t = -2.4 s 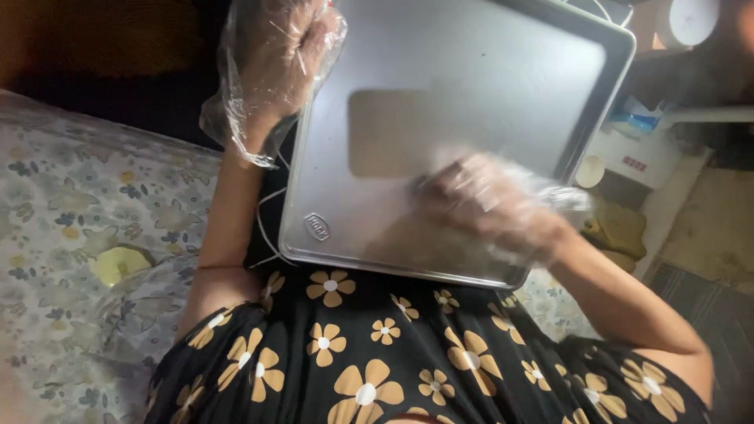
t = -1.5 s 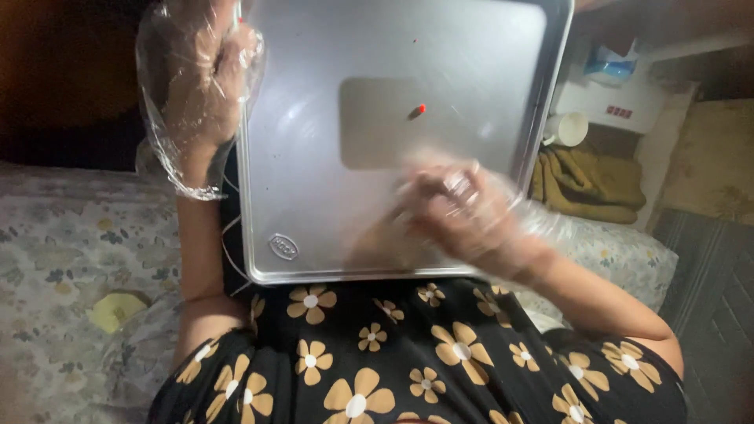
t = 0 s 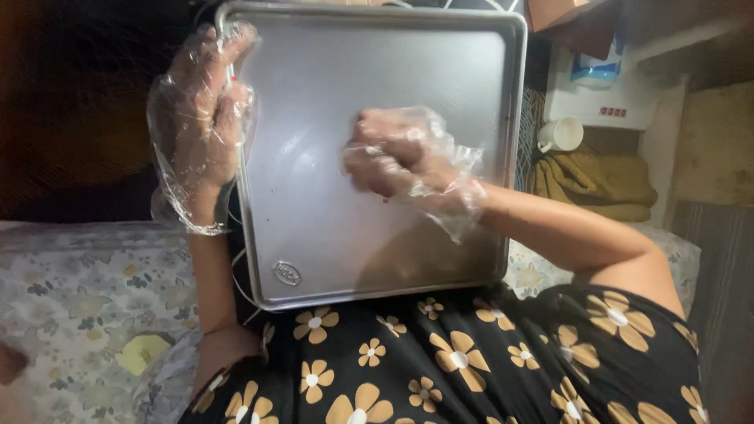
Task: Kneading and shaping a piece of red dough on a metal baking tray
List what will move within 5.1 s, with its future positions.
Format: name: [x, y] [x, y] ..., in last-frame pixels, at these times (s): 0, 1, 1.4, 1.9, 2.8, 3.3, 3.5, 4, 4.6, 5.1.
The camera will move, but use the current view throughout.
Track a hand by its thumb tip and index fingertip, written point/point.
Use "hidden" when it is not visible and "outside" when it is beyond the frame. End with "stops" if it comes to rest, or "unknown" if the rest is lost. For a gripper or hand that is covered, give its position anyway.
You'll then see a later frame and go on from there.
red dough: [379, 177] [395, 180] [396, 195] [383, 202] stops
left hand: [231, 86]/[250, 37] [236, 85]/[252, 37] [240, 84]/[256, 38] [241, 81]/[259, 43] [238, 84]/[225, 18] unknown
right hand: [368, 159]/[361, 175] [357, 161]/[377, 180] [368, 217]/[364, 185] [371, 201]/[372, 200] [380, 207]/[394, 183] [347, 211]/[358, 163] [337, 176]/[346, 127] [376, 81]/[375, 34] [357, 245]/[346, 157] [369, 246]/[335, 216]

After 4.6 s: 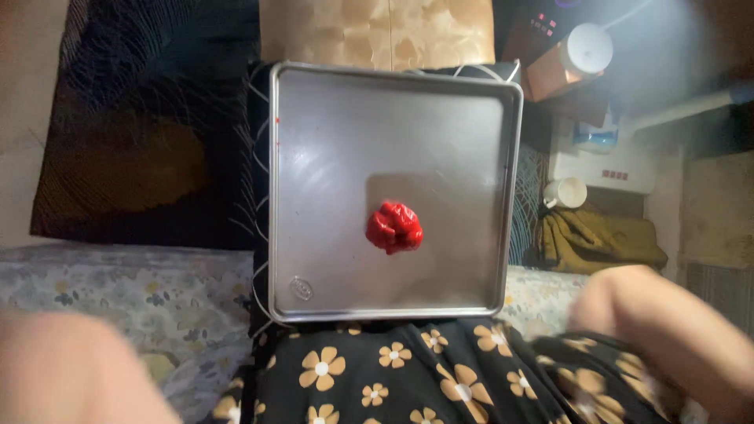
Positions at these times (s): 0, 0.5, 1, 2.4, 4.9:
red dough: [394, 227] [392, 233] [384, 210] hidden [398, 208]
left hand: [180, 297]/[132, 183] [319, 139]/[299, 87] [311, 120]/[303, 81] stops
right hand: [374, 260]/[370, 187] [383, 271]/[355, 239] [363, 216]/[367, 218] [366, 227]/[377, 204] [385, 203]/[378, 205]

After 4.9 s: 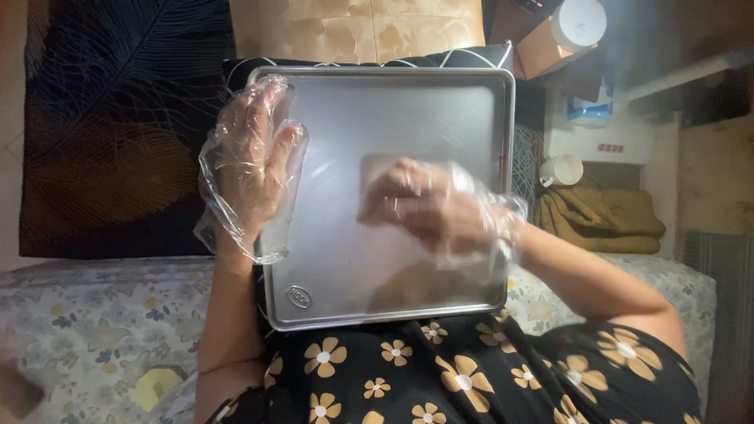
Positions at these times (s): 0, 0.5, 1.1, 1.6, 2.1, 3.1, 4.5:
red dough: [389, 208] hidden hidden [385, 199] hidden hidden [408, 210]
right hand: [375, 206]/[367, 209] [352, 190]/[367, 193] [386, 210]/[373, 210] [356, 220]/[357, 192] [354, 207]/[362, 196] [361, 208]/[382, 206] [386, 236]/[403, 214]

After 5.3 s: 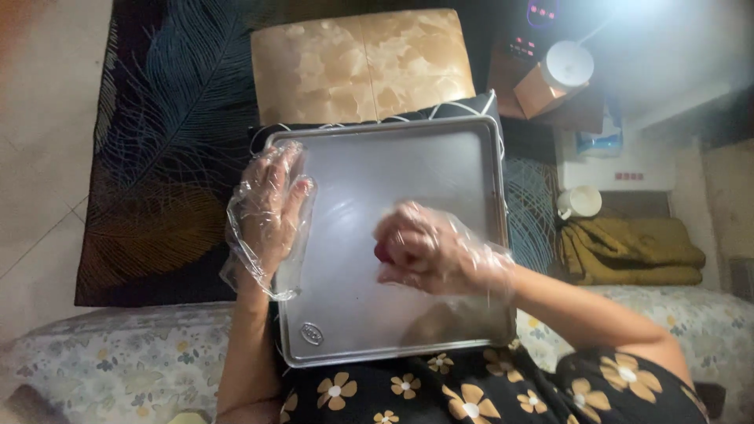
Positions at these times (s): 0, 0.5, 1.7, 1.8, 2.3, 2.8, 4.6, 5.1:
red dough: [388, 251] hidden [402, 266] [402, 266] [402, 266] [402, 266] [431, 222] [422, 229]
metal baking tray: [391, 239] [389, 238] [395, 234] [396, 232] [393, 258] [387, 262] [392, 248] [392, 252]
black pillow with white lines: [436, 111] [436, 111] [268, 226] [267, 225] [258, 258] [254, 259] [271, 319] [271, 319]
left hand: [308, 179]/[296, 147] [305, 179]/[294, 146] [272, 292]/[270, 269] [269, 296]/[268, 273] [263, 333]/[255, 301] [246, 337]/[248, 304] [287, 149]/[299, 137] [284, 157]/[296, 141]
right hand: [373, 277]/[387, 260] [351, 266]/[366, 261] [523, 263]/[519, 250] [533, 267]/[528, 250] [518, 294]/[508, 260] [501, 288]/[482, 272] [414, 239]/[404, 234] [387, 296]/[370, 258]

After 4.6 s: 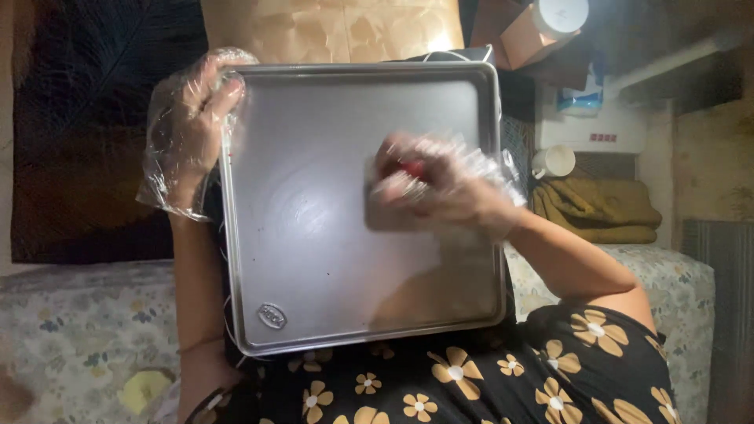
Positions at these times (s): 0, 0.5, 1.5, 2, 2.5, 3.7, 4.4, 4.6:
red dough: [409, 172] [398, 181] [379, 197] [384, 190] [378, 197] [350, 169] [352, 152] [357, 160]
left hand: [235, 81]/[251, 67] [234, 92]/[248, 72] [222, 92]/[236, 74] [223, 94]/[235, 78] [228, 91]/[240, 77] stops
right hand: [389, 194]/[378, 187] [357, 257]/[339, 215] [384, 205]/[371, 189] [395, 205]/[385, 145] [375, 221]/[359, 183] [356, 224]/[339, 180] [342, 205]/[327, 169] [345, 203]/[337, 177]

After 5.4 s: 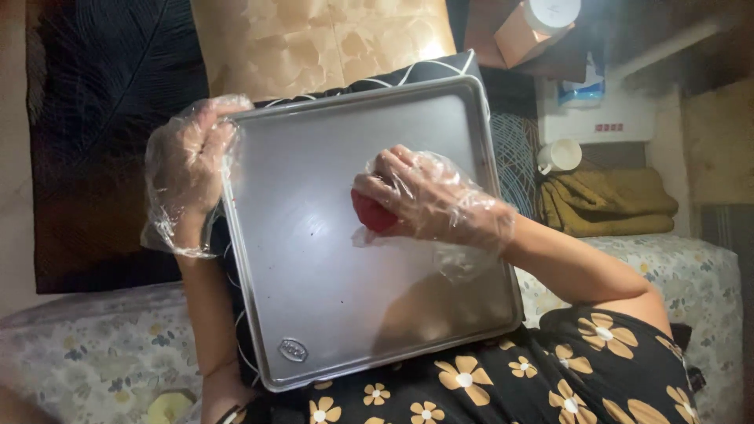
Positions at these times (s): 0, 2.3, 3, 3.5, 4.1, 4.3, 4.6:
red dough: [375, 208] hidden [375, 237] [367, 232] [356, 225] hidden hidden
left hand: [232, 122]/[248, 107] [391, 243]/[397, 242] [381, 258]/[407, 254] [383, 226]/[392, 220] [360, 253]/[389, 241] [363, 243]/[382, 230] [380, 227]/[369, 223]
right hand: [369, 248]/[356, 178] [450, 159]/[460, 164] [452, 161]/[459, 167] [445, 162]/[454, 167] [448, 157]/[454, 161] [449, 164]/[460, 170] [445, 163]/[456, 165]

